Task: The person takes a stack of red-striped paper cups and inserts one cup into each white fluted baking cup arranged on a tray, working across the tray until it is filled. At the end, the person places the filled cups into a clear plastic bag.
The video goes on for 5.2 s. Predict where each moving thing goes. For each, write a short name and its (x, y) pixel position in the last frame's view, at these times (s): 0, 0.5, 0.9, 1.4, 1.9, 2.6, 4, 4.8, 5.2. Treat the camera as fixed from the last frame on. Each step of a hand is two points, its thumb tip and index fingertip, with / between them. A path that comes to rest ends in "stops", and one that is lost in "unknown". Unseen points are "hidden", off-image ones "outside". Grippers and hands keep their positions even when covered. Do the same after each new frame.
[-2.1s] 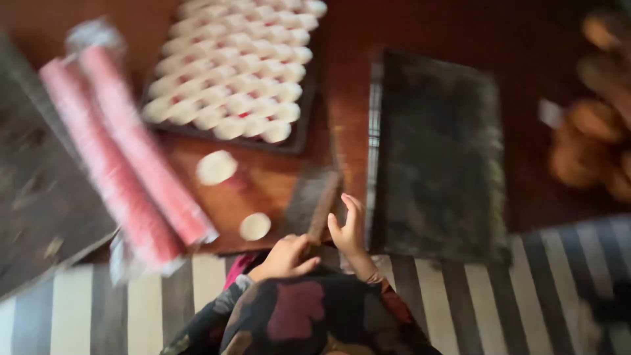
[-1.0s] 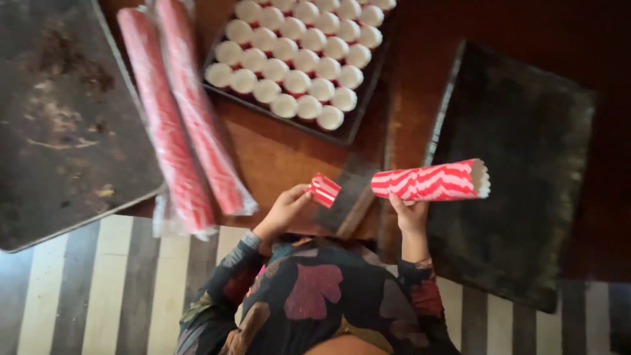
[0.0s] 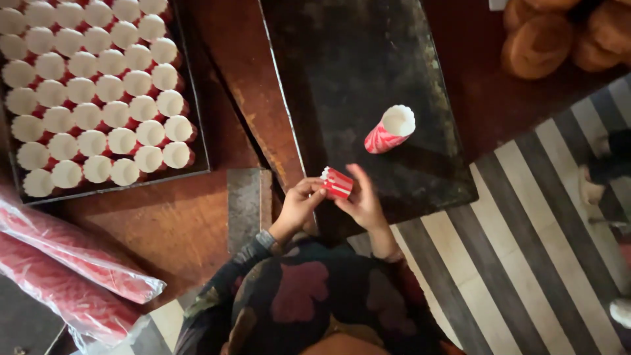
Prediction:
tall stack of red-striped paper cups: (389, 130) (389, 130) (389, 130) (389, 130) (389, 130) (389, 130) (304, 159) (270, 147) (279, 156)
red-striped paper cup: hidden (385, 189) (402, 179) (402, 179) (405, 183) (408, 187) (400, 191) stops
red-striped paper cup: (336, 183) (331, 180) (355, 193) (329, 164) (324, 158) stops
red-striped paper cup: hidden hidden hidden hidden (358, 195) (349, 185) stops
red-striped paper cup: hidden hidden hidden (349, 204) (353, 219) stops
red-striped paper cup: hidden hidden hidden hidden hidden hidden hidden (420, 166) (348, 151)
red-striped paper cup: hidden hidden hidden hidden hidden hidden hidden (336, 180) (372, 111)
left hand: (322, 192)/(324, 191) (323, 187)/(324, 184) (339, 198)/(336, 198) (327, 180)/(328, 171) (346, 212)/(352, 181) (337, 200)/(333, 184) (323, 190)/(309, 150) (302, 171)/(287, 148) (306, 180)/(294, 153)
right hand: (339, 201)/(354, 167) (376, 203)/(394, 182) (348, 213)/(366, 184) (362, 211)/(373, 194) (366, 207)/(367, 206) (383, 197)/(393, 186) (329, 205)/(346, 166) (333, 194)/(341, 160) (313, 194)/(321, 158)

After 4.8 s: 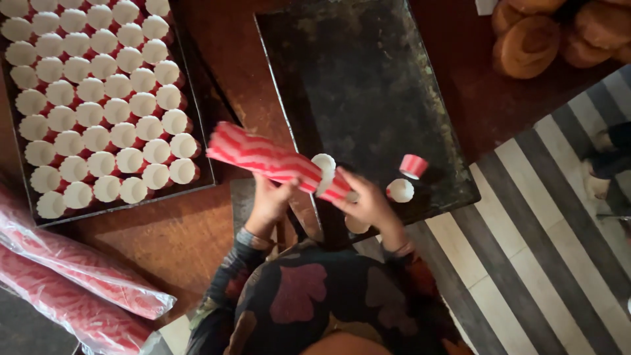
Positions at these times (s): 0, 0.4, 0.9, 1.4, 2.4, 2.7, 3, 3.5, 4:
tall stack of red-striped paper cups: (268, 159) (276, 167) (269, 171) (301, 196) (282, 189) (299, 196) (308, 196) stops
red-striped paper cup: (413, 166) (339, 153) stops
red-striped paper cup: (334, 185) (364, 115) (372, 108) stops
red-striped paper cup: hidden hidden (345, 172) (337, 180) (315, 176) (326, 176) (333, 179) stops
left hand: (300, 180)/(285, 158) (305, 188)/(292, 163) (297, 194)/(286, 171) (310, 242)/(328, 205) (300, 228)/(310, 194) (309, 237)/(322, 198) (315, 236)/(328, 200) (317, 242)/(334, 203) (312, 238)/(328, 202)
right hand: (333, 200)/(338, 167) (313, 201)/(319, 166) (342, 190)/(354, 155) (342, 199)/(347, 166) (341, 178)/(337, 159) (329, 183)/(330, 159) (344, 175)/(341, 164) stops

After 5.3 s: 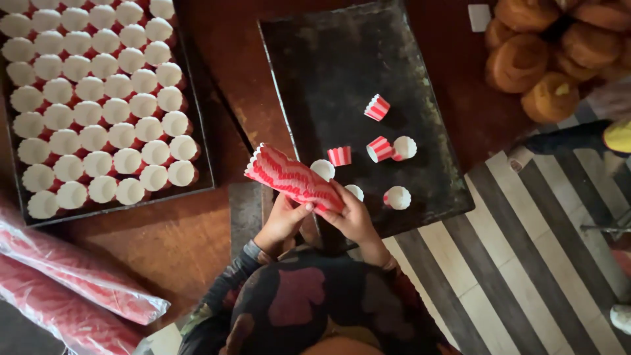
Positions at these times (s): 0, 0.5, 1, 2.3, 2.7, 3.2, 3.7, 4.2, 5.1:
tall stack of red-striped paper cups: (294, 179) (267, 185) (235, 179) (227, 167) (227, 167) (227, 167) (238, 165) (271, 182) (254, 182)
red-striped paper cup: hidden (326, 169) (332, 182) (311, 202) (296, 196) (308, 62) (286, 103) stops
red-striped paper cup: hidden hidden hidden hidden (356, 170) (364, 133) stops
left hand: (311, 204)/(312, 187) (287, 204)/(288, 184) (258, 176)/(240, 160) (316, 209)/(315, 202) (307, 204)/(303, 201) (281, 194)/(274, 167) (251, 173)/(214, 155) (274, 192)/(273, 178) (259, 192)/(258, 176)
right hand: (323, 212)/(329, 180) (332, 184)/(341, 153) (346, 184)/(350, 165) (337, 185)/(327, 180) (377, 157)/(364, 154) (367, 183)/(378, 164) (356, 198)/(363, 180) (308, 216)/(315, 181) (318, 188)/(337, 142)

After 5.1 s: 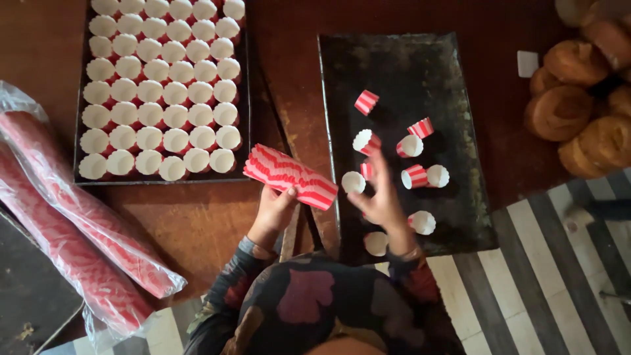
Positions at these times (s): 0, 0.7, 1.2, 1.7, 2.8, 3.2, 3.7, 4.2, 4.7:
tall stack of red-striped paper cups: (290, 177) (282, 175) (293, 174) (289, 176) (273, 172) (293, 180) (294, 179) (275, 175) (299, 185)
red-striped paper cup: (367, 142) (391, 120) stops
red-striped paper cup: hidden (346, 182) (405, 143) (389, 152) stops
red-striped paper cup: hidden hidden hidden (371, 85) (362, 69) stops
red-striped paper cup: hidden hidden hidden hidden (362, 139) (360, 111) stops
red-striped paper cup: hidden hidden hidden hidden hidden hidden hidden (334, 175) (348, 137)
left hand: (293, 187)/(294, 172) (283, 184)/(285, 170) (293, 184)/(290, 170) (295, 188)/(297, 175) (285, 186)/(284, 172) (296, 190)/(297, 175) (303, 191)/(302, 176) (288, 185)/(290, 172) (308, 199)/(308, 188)
right hand: (350, 194)/(377, 151) (353, 198)/(357, 169) (333, 200)/(338, 170) (320, 206)/(327, 172) (351, 172)/(378, 133) (325, 207)/(328, 174) (322, 205)/(328, 174) (342, 190)/(339, 159) (319, 211)/(325, 178)

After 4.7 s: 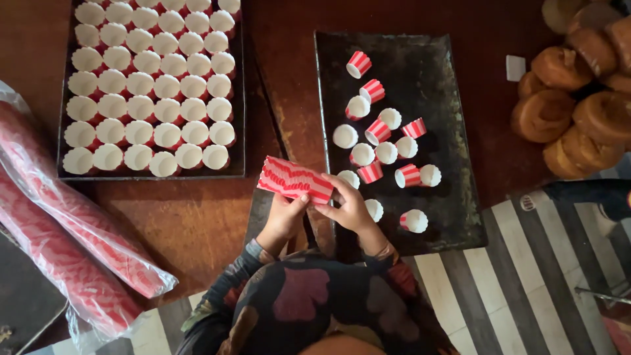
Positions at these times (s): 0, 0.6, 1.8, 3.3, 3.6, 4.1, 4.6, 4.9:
tall stack of red-striped paper cups: (296, 181) (288, 180) (300, 209) (316, 218) (309, 213) (308, 218) (319, 208) (328, 202)
red-striped paper cup: hidden (324, 191) (333, 191) (389, 191) (402, 195) (411, 194) stops
red-striped paper cup: hidden hidden hidden (345, 195) (333, 192) (374, 199) (473, 213) (448, 226)
left hand: (305, 196)/(305, 185) (295, 193)/(293, 176) (301, 238)/(315, 203) (311, 244)/(330, 216) (305, 238)/(318, 208) (308, 244)/(320, 204) (325, 230)/(328, 214) (322, 216)/(292, 167)
right hand: (316, 208)/(322, 175) (324, 208)/(328, 174) (335, 207)/(339, 173) (402, 191)/(387, 180) (397, 195)/(411, 180) (368, 204)/(383, 183) (332, 238)/(340, 202) (341, 225)/(349, 196)

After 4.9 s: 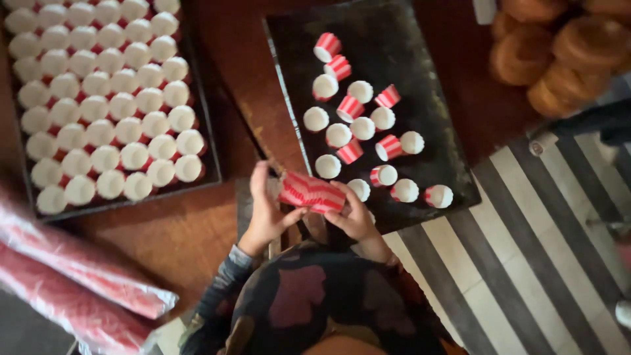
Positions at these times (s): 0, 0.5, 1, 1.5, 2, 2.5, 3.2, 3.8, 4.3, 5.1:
tall stack of red-striped paper cups: (312, 193) (308, 189) (290, 189) (276, 195) (298, 200) (288, 198) (283, 198) (301, 200) (298, 200) (311, 206)
red-striped paper cup: hidden hidden (341, 189) (335, 189) (334, 167) stops
red-striped paper cup: hidden hidden hidden hidden hidden (344, 188) (350, 176) stops
red-striped paper cup: hidden hidden hidden hidden hidden hidden hidden (326, 198) (344, 186) (358, 172)
left hand: (306, 210)/(263, 168) (309, 207)/(275, 167) (296, 199)/(264, 169) (281, 205)/(250, 176) (300, 209)/(275, 179) (292, 205)/(266, 179) (288, 206)/(264, 181) (301, 208)/(281, 183) (299, 208)/(281, 182) (307, 213)/(298, 187)
right hand: (328, 214)/(333, 183) (323, 208)/(332, 179) (344, 199)/(347, 172) (338, 201)/(335, 173) (317, 220)/(317, 185) (350, 195)/(361, 167) (351, 204)/(358, 171) (331, 212)/(331, 184) (343, 198)/(350, 168) (323, 222)/(325, 189)

